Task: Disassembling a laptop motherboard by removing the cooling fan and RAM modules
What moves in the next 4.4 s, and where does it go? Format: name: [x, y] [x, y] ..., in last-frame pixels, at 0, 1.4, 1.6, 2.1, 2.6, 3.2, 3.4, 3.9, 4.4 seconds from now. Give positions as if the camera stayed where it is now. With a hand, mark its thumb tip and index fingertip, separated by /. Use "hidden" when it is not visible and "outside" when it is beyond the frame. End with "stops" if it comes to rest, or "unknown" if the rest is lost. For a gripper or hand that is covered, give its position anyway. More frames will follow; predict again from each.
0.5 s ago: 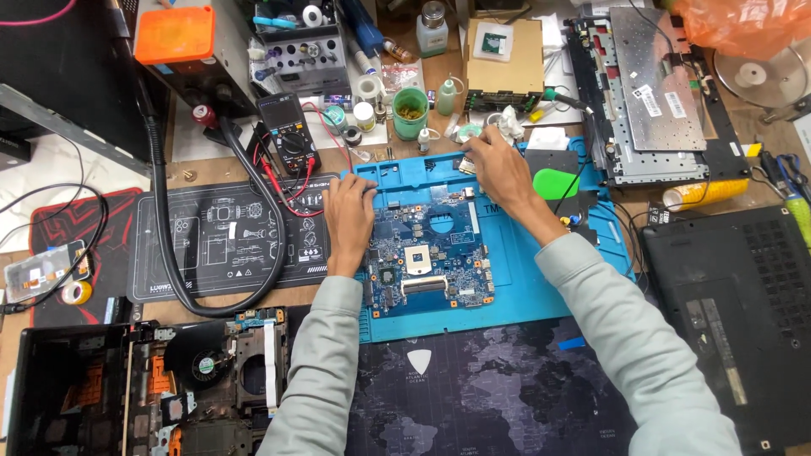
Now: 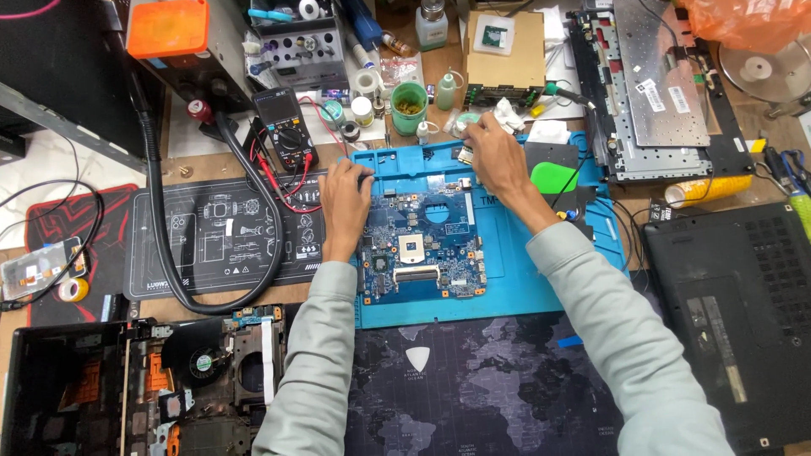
left hand: [371, 176]/[372, 175] [369, 177]/[373, 175] [369, 178]/[374, 177] [369, 181]/[374, 179] [369, 182]/[374, 181] [366, 183]/[372, 181] [366, 183]/[372, 181] [361, 192]/[368, 189] [375, 236]/[375, 224]
right hand: [466, 137]/[462, 140] [471, 154]/[466, 144] [472, 154]/[468, 146] [473, 158]/[468, 155] [467, 163]/[466, 157] [464, 163]/[464, 160] [464, 164]/[464, 159] [467, 162]/[466, 161] [457, 193]/[453, 194]

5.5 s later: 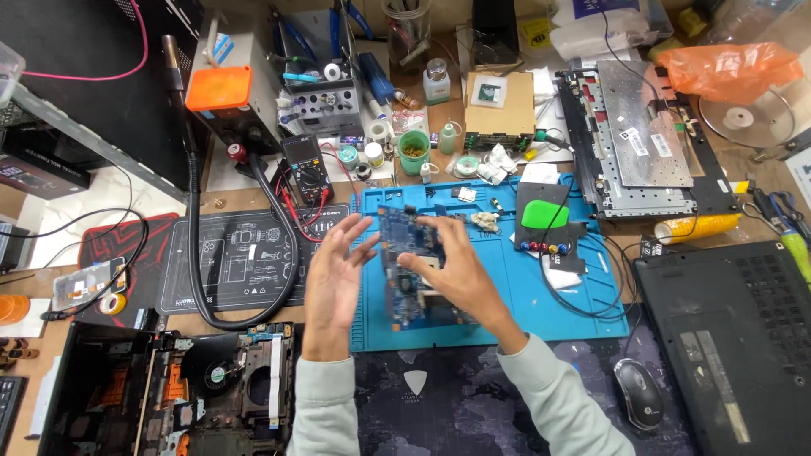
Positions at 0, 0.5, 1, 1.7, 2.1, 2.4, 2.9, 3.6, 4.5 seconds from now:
blue laptop motherboard: [421, 269] [460, 258] [482, 266] [485, 270] [491, 265] [492, 259] [414, 240] [417, 254] [424, 262]
left hand: [339, 231]/[356, 215] [389, 231]/[416, 214] [418, 243]/[443, 229] [452, 262]/[474, 242] [415, 251]/[427, 237] [412, 246]/[425, 248] [339, 235]/[349, 229] [351, 237]/[355, 238] [373, 247]/[368, 246]
right hand: [398, 253]/[416, 219] [446, 229]/[450, 195] [477, 234]/[478, 191] [473, 230]/[483, 192] [532, 217]/[480, 185] [559, 198]/[502, 185] [487, 209]/[483, 189] [478, 223]/[478, 213] [473, 232]/[475, 224]

